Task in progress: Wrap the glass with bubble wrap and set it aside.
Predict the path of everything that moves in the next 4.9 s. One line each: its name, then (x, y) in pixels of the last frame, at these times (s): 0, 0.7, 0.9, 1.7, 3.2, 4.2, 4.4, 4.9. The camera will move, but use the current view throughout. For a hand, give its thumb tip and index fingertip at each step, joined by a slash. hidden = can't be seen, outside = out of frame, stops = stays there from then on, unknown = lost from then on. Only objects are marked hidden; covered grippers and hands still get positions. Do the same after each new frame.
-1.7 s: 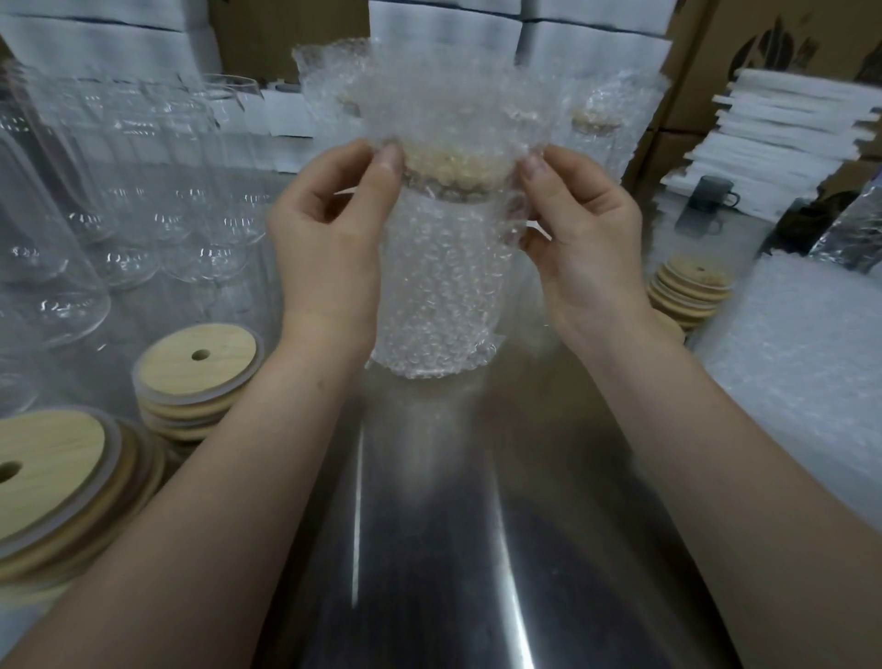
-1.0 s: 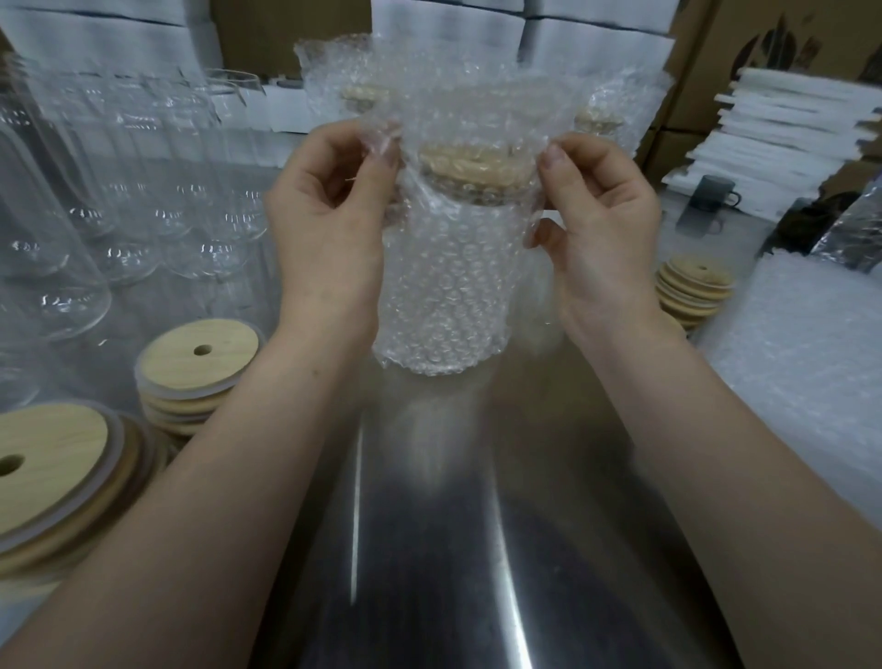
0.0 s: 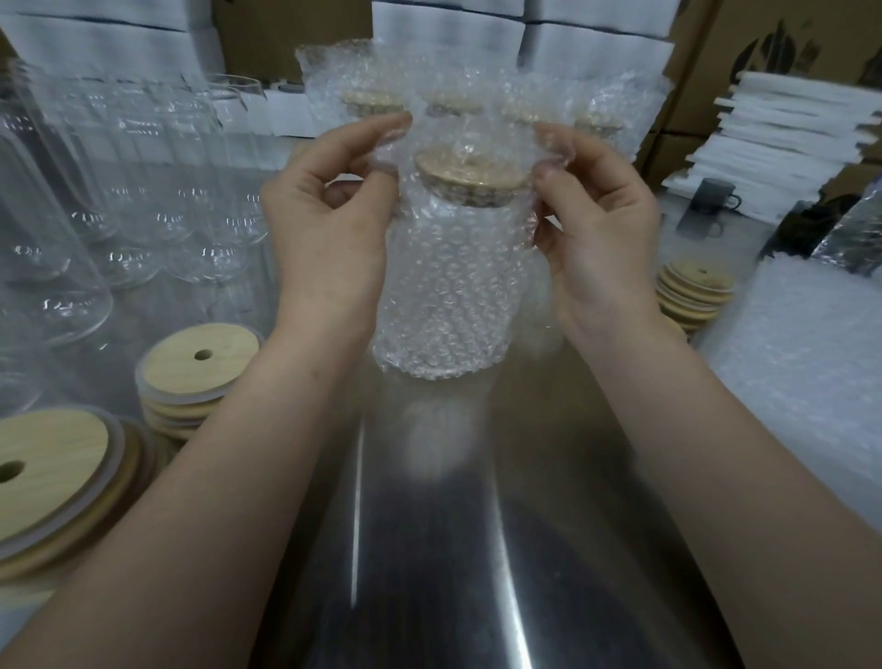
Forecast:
bubble-wrapped glass with bamboo lid: (452, 259) (452, 254) (459, 253) (511, 228) (628, 183) (613, 178) stops
left hand: (391, 176)/(408, 123) (401, 209)/(408, 156) (418, 230)/(409, 160) (430, 283)/(446, 252) (398, 296)/(428, 288) stops
right hand: (538, 172)/(540, 135) (525, 192)/(514, 189) (460, 175)/(500, 176) (504, 164)/(586, 163) (629, 135)/(681, 132) (640, 133)/(693, 139) (616, 162)/(591, 164) (497, 225)/(482, 217)

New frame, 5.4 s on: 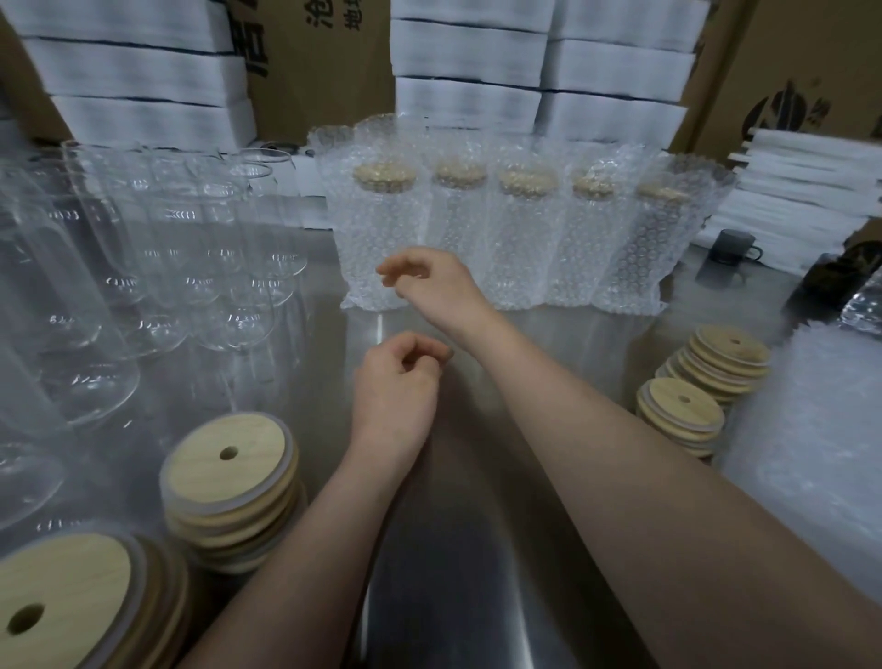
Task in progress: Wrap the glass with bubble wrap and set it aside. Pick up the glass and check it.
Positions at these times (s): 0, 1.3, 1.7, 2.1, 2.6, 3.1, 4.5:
clear drinking glass: (215, 259) (215, 259) (212, 262) (266, 262) (473, 314) (485, 334) (459, 334)
right hand: (401, 286)/(376, 276) (177, 233)/(176, 193) (194, 246)/(199, 200) (262, 222)/(286, 210) (520, 241)/(493, 241) (532, 262)/(509, 269) (503, 281)/(484, 304)

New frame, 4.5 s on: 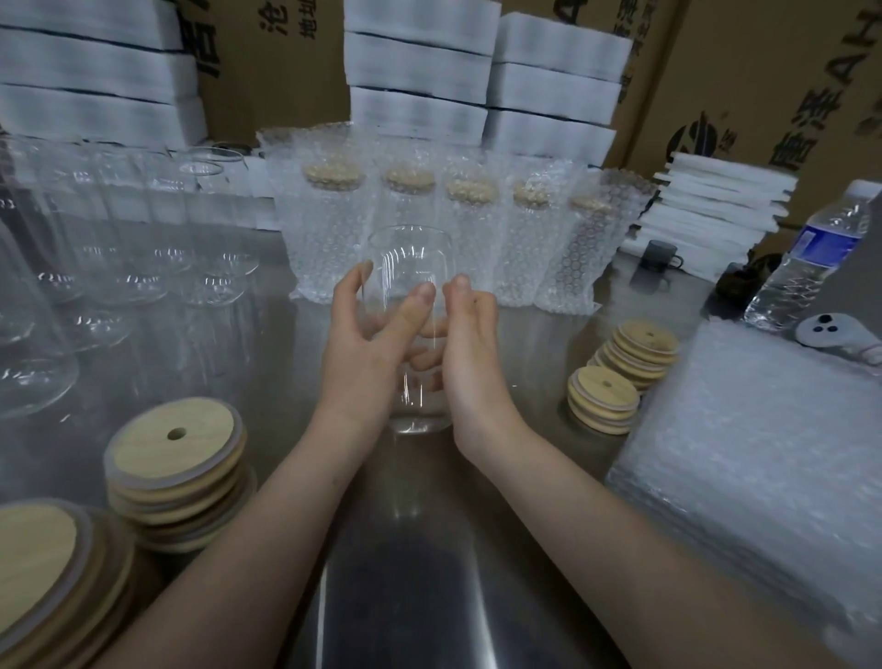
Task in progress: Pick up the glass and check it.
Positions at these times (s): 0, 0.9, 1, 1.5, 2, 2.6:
left hand: (441, 284)/(382, 255) (365, 269)/(409, 262) (364, 272)/(380, 246) (397, 263)/(378, 263) (327, 267)/(386, 268) (328, 281)/(376, 295)
right hand: (451, 277)/(434, 298) (463, 284)/(400, 297) (466, 276)/(403, 294) (424, 284)/(409, 291) (453, 292)/(412, 299) (459, 324)/(450, 295)

